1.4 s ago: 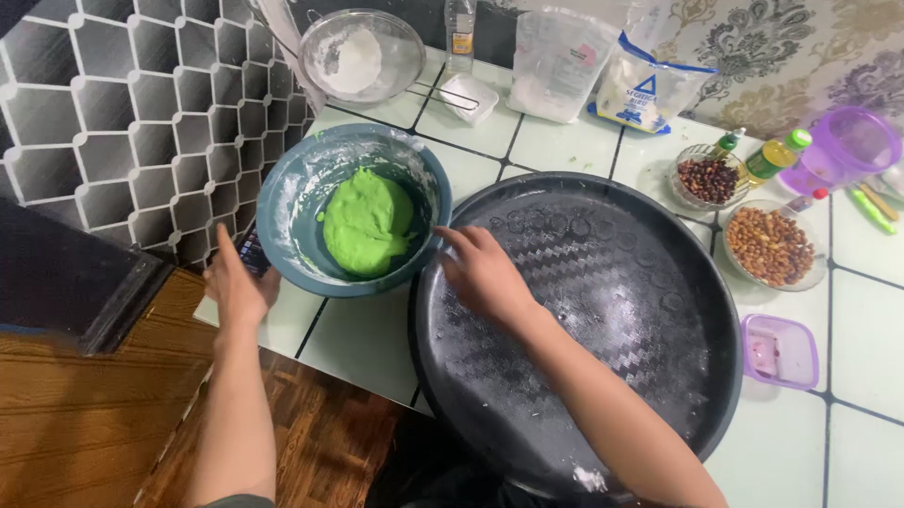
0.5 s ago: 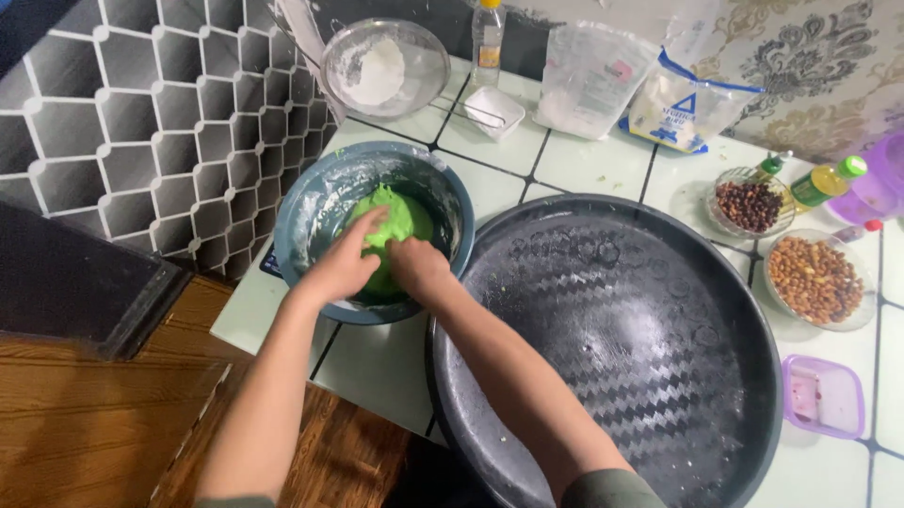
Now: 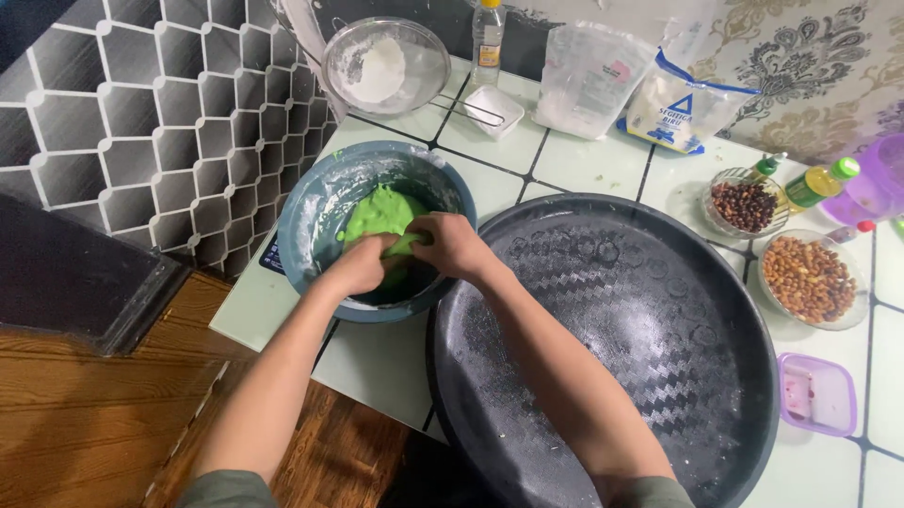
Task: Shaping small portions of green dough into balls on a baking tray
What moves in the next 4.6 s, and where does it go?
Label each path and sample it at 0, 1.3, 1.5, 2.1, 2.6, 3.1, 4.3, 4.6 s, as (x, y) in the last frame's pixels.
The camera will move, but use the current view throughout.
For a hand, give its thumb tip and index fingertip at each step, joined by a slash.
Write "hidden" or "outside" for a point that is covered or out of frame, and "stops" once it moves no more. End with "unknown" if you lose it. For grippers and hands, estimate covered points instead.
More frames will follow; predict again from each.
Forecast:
small piece of green dough: (405, 244) (405, 244) (418, 246) (581, 295) (589, 328) (628, 350) (595, 331) (601, 334)
left hand: (396, 260)/(405, 248) (408, 249)/(407, 252) (412, 254)/(411, 258) (472, 259)/(474, 232) (596, 324)/(599, 309) (629, 345)/(631, 325) (586, 329)/(585, 305) (600, 328)/(594, 308)
right hand: (414, 245)/(408, 233) (407, 252)/(401, 239) (425, 244)/(418, 233) (588, 308)/(586, 274) (656, 360)/(640, 333) (626, 379)/(639, 331) (595, 350)/(602, 314) (595, 343)/(600, 318)

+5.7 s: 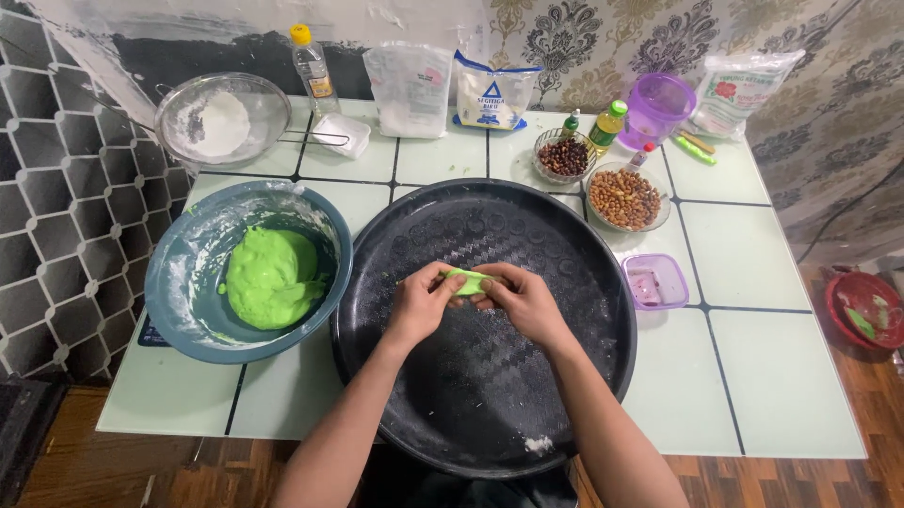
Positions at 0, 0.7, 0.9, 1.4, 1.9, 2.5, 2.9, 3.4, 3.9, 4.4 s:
small piece of green dough: (468, 282) (475, 285) (486, 287) (464, 280) (439, 283) hidden hidden hidden hidden hidden
left hand: (465, 275)/(463, 279) (466, 283)/(467, 276) (473, 297)/(478, 288) (471, 273)/(477, 266) (436, 246)/(459, 254) (425, 237)/(464, 223) (442, 223)/(485, 212) (447, 231)/(483, 221) (425, 228)/(467, 215) (468, 247)/(500, 239)
right hand: (481, 282)/(473, 269) (491, 290)/(485, 275) (504, 275)/(501, 255) (477, 310)/(470, 263) (447, 335)/(430, 299) (422, 286)/(423, 232) (437, 273)/(437, 223) (430, 280)/(434, 230) (459, 275)/(452, 234) (450, 294)/(444, 250)

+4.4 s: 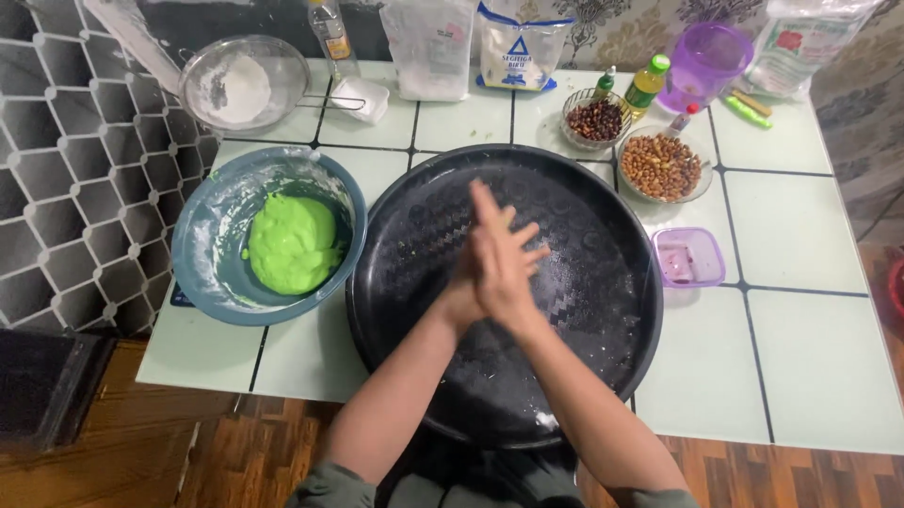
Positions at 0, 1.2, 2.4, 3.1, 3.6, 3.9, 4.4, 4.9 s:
small piece of green dough: hidden (490, 255) (498, 271) (494, 277) (492, 269) (500, 260) (495, 271) (511, 258)
left hand: (478, 214)/(515, 207) (486, 234)/(495, 216) (496, 281)/(494, 265) (500, 274)/(497, 262) (503, 278)/(496, 259) (514, 270)/(506, 249) (501, 274)/(500, 266) (514, 260)/(515, 251)
right hand: (457, 263)/(453, 217) (501, 254)/(500, 228) (508, 260)/(504, 253) (497, 277)/(492, 261) (500, 273)/(496, 255) (511, 252)/(505, 244) (709, 262)/(703, 245) (709, 272)/(704, 258)

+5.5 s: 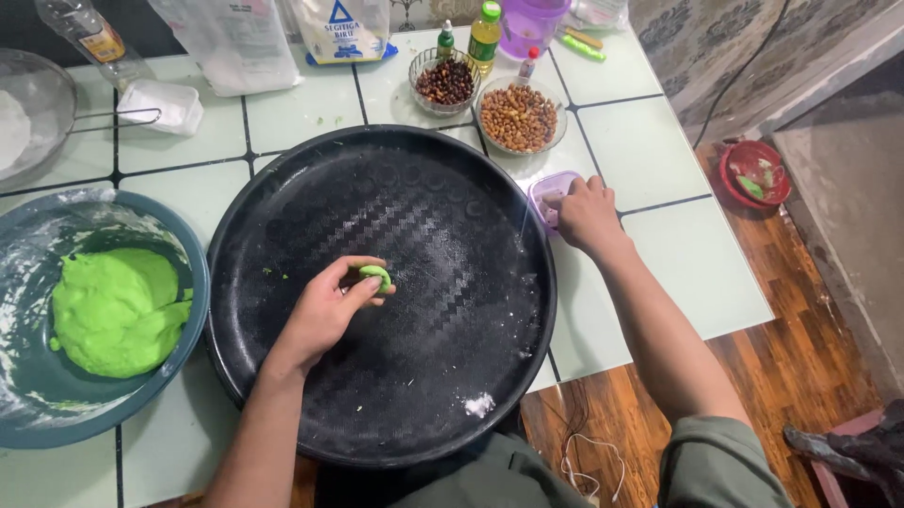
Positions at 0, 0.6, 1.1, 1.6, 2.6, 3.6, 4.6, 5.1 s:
small piece of green dough: (376, 277) (375, 258) (364, 273) (369, 273) (370, 269) (381, 278) (389, 286) (382, 258)
left hand: (376, 282)/(382, 262) (377, 255)/(371, 241) (371, 267)/(375, 250) (358, 262)/(378, 241) (348, 267)/(360, 231) (372, 278)/(381, 272) (390, 282)/(383, 274) (381, 258)/(372, 246)
right hand: (562, 215)/(555, 214) (524, 200)/(525, 186) (387, 283)/(360, 268) (398, 283)/(373, 259) (372, 274)/(379, 258) (385, 288)/(377, 260) (394, 281)/(386, 261) (385, 256)/(374, 236)

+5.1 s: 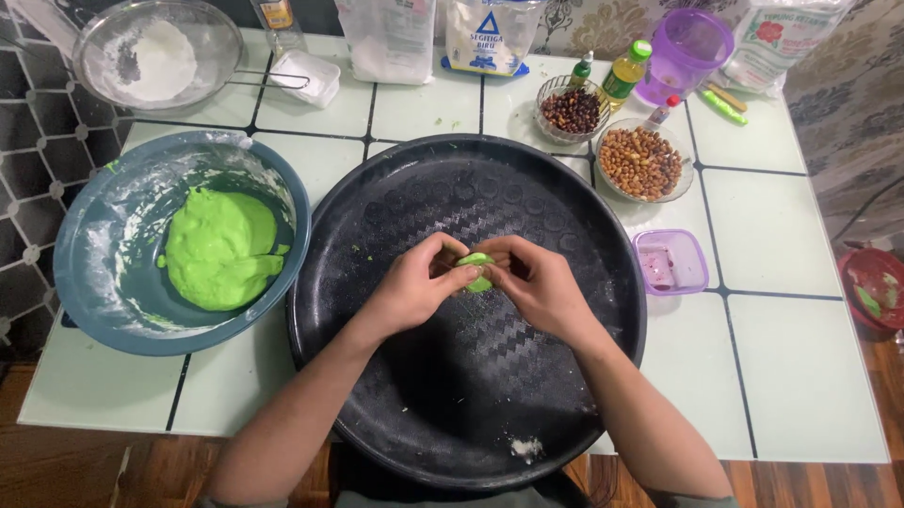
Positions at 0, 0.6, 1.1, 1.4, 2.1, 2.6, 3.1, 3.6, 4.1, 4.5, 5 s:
small piece of green dough: (476, 271) (469, 259) (466, 243) (477, 239) (485, 219) (487, 235) (489, 282) (497, 288) (491, 302) (491, 315) (499, 311)
left hand: (476, 271)/(468, 256) (470, 266)/(463, 249) (467, 251)/(460, 233) (474, 240)/(471, 228) (479, 225)/(478, 210) (492, 238)/(487, 217) (491, 276)/(488, 261) (494, 284)/(490, 266) (498, 311)/(496, 283) (493, 314)/(493, 296) (506, 311)/(501, 291)
right hand: (482, 270)/(476, 247) (483, 253)/(473, 244) (487, 245)/(476, 221) (567, 262)/(560, 223) (501, 208)/(495, 202) (506, 225)/(499, 213) (503, 282)/(499, 263) (518, 285)/(508, 265) (508, 307)/(502, 285) (503, 311)/(501, 289) (521, 311)/(514, 288)

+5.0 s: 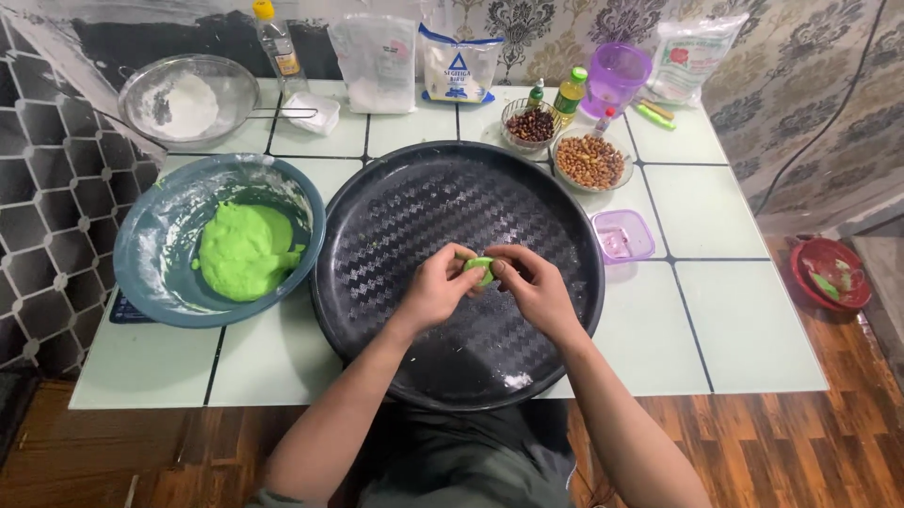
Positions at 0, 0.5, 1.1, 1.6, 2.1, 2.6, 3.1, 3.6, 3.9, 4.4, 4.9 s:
small piece of green dough: (479, 271) (456, 243) (461, 294) (460, 273) (463, 229) (468, 235) (473, 231) (489, 232) (479, 236) (457, 240) (464, 244)
left hand: (484, 272)/(481, 260) (460, 238)/(453, 239) (460, 293)/(454, 287) (468, 270)/(459, 268) (462, 223)/(464, 221) (461, 218)/(463, 226) (464, 231)/(466, 225) (490, 227)/(485, 225) (475, 231)/(474, 230) (461, 234)/(457, 235) (467, 240)/(465, 237)
right hand: (495, 263)/(488, 249) (467, 230)/(464, 219) (467, 289)/(459, 280) (471, 270)/(466, 262) (473, 229)/(471, 215) (471, 228)/(469, 218) (477, 229)/(480, 209) (494, 225)/(496, 204) (484, 235)/(488, 211) (474, 231)/(470, 224) (471, 238)/(471, 227)

